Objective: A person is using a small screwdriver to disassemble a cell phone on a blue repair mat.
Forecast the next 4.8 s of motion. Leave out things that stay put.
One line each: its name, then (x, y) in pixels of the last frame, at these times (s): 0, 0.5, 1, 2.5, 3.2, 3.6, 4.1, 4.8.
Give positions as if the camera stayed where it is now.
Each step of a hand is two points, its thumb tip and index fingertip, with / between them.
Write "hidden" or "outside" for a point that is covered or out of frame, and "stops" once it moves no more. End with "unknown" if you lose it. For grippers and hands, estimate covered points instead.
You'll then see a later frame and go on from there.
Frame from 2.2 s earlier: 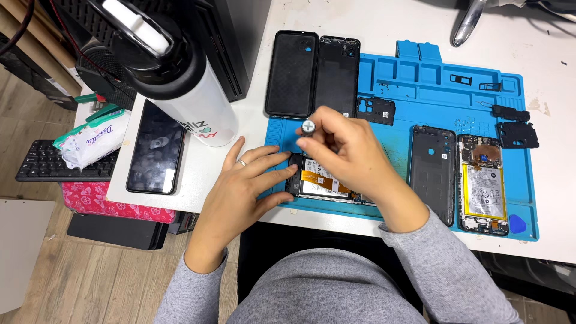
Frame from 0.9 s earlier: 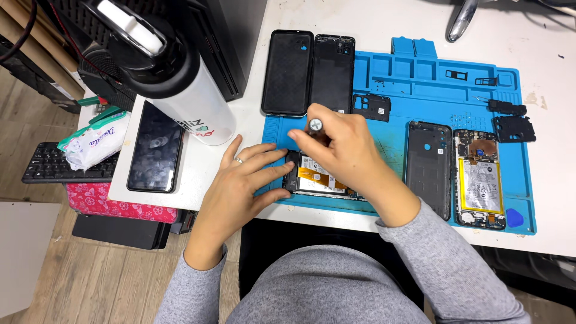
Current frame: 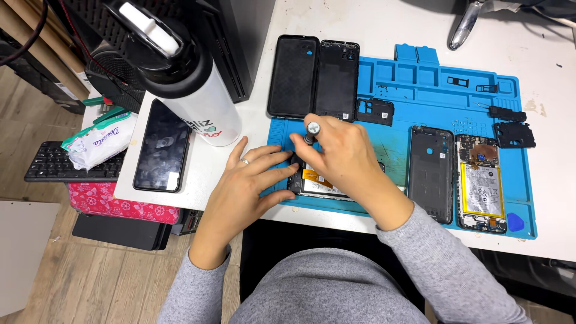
small dark precision screwdriver: (309, 139) (313, 136) (332, 132) (533, 203) (523, 185) (520, 175) (516, 178) (514, 180)
left hand: (295, 196)/(296, 170) (294, 197)/(298, 170) (293, 199)/(298, 170) (396, 84)/(383, 94) (272, 172)/(275, 170) (277, 171)/(277, 172) (288, 169)/(289, 170) (287, 168)/(289, 168)
right hand: (295, 134)/(312, 133) (305, 138)/(301, 140) (316, 134)/(325, 133) (532, 198)/(528, 183) (534, 188)/(528, 175) (531, 185)/(513, 186) (526, 191)/(507, 190) (525, 190)/(514, 184)

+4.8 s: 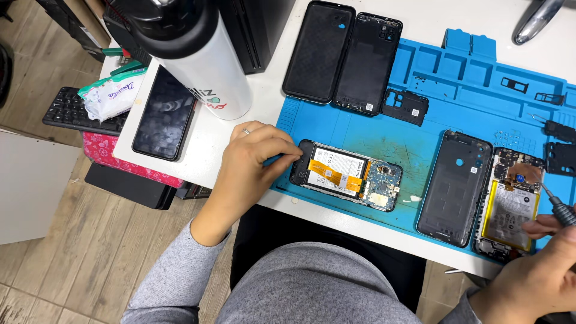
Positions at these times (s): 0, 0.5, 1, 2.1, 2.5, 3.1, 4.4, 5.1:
small dark precision screwdriver: (563, 212) (566, 215) outside (328, 134) (326, 133) (326, 134) (323, 138) (313, 136)
left hand: (297, 154)/(299, 154) (297, 157)/(298, 159) (293, 160)/(299, 147) (298, 180)/(293, 163) stops
right hand: (575, 226)/(561, 215) outside/(575, 212) outside/(560, 232) (325, 132)/(321, 134) (325, 133)/(321, 133) (324, 133)/(320, 133) (321, 137)/(316, 136) (317, 133)/(308, 132)

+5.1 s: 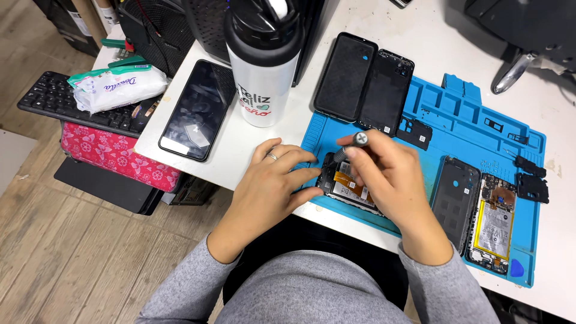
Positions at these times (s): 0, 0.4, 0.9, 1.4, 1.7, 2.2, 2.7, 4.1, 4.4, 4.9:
right hand: (352, 150)/(339, 147) (345, 145)/(344, 148) (341, 150)/(345, 149) (345, 151)/(343, 152) (342, 145)/(353, 149) (336, 153)/(344, 144) (348, 148)/(339, 146) (345, 155)/(338, 150) (336, 150)/(352, 160) (351, 157)/(333, 161)

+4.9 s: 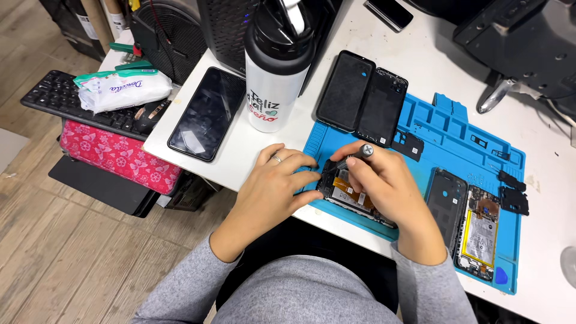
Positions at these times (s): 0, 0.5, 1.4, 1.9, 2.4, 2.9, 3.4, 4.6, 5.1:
small dark precision screwdriver: (349, 160) (349, 153) (351, 154) (346, 160) (351, 155) (354, 155) (348, 158) (353, 159) (418, 228)
left hand: (318, 193)/(318, 179) (318, 194)/(317, 178) (318, 193)/(316, 178) (317, 192)/(316, 178) (317, 193)/(317, 177) (314, 194)/(316, 178) (315, 193)/(316, 178) (318, 193)/(315, 177) (327, 189)/(327, 170)
right hand: (352, 160)/(334, 163) (335, 152)/(329, 150) (356, 145)/(346, 146) (337, 156)/(336, 157) (336, 152)/(331, 151) (341, 145)/(351, 161) (341, 153)/(337, 158) (350, 160)/(336, 156) (407, 222)/(403, 204)

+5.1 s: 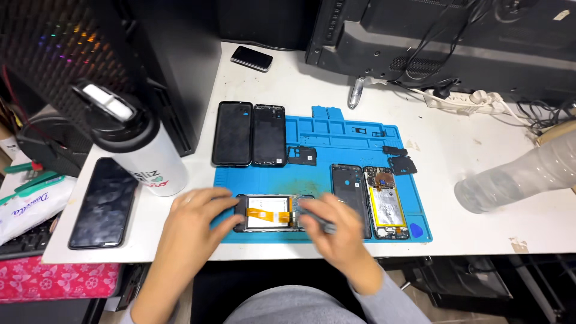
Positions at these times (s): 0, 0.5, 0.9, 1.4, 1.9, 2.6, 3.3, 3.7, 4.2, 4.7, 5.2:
small dark precision screwdriver: (317, 219) (401, 231) (402, 230) (402, 228) (405, 226) (407, 220) (403, 224) (401, 224) stops
left hand: (241, 219)/(237, 202) (311, 132)/(309, 140) (310, 128)/(311, 137) (321, 126)/(317, 131) (258, 177)/(262, 173) (234, 218)/(231, 209) (234, 222)/(239, 217) stops
right hand: (304, 218)/(300, 204) (393, 224)/(386, 218) (394, 225)/(387, 217) (395, 223)/(389, 217) (398, 217)/(392, 210) (400, 209)/(396, 205) (397, 212)/(392, 209) (395, 213)/(391, 210) stops

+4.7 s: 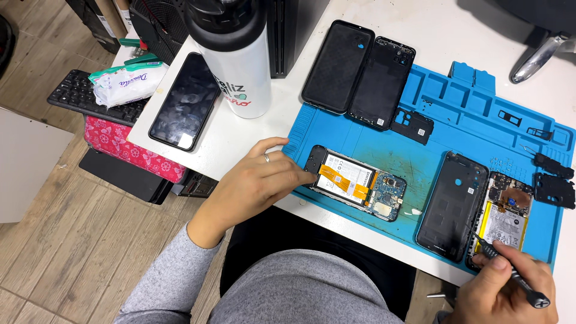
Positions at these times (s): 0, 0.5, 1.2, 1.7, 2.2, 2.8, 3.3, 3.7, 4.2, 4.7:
small dark precision screwdriver: (508, 267) (508, 268) (508, 268) (506, 267) (507, 267) (523, 272) (366, 185) (335, 170) stops
left hand: (299, 177)/(313, 177) (301, 181)/(313, 173) (299, 186)/(300, 185) (299, 185)/(297, 187) (299, 184)/(301, 181) (295, 186)/(296, 184) (307, 219)/(314, 190) (301, 216)/(307, 188) stops
right hand: (507, 253)/(498, 244) (507, 254)/(501, 244) (506, 252)/(501, 243) (506, 252)/(500, 242) (505, 252)/(501, 243) (532, 277)/(539, 257) (360, 186)/(348, 177) (330, 169)/(323, 167) (329, 168)/(322, 169) (326, 170)/(321, 169)

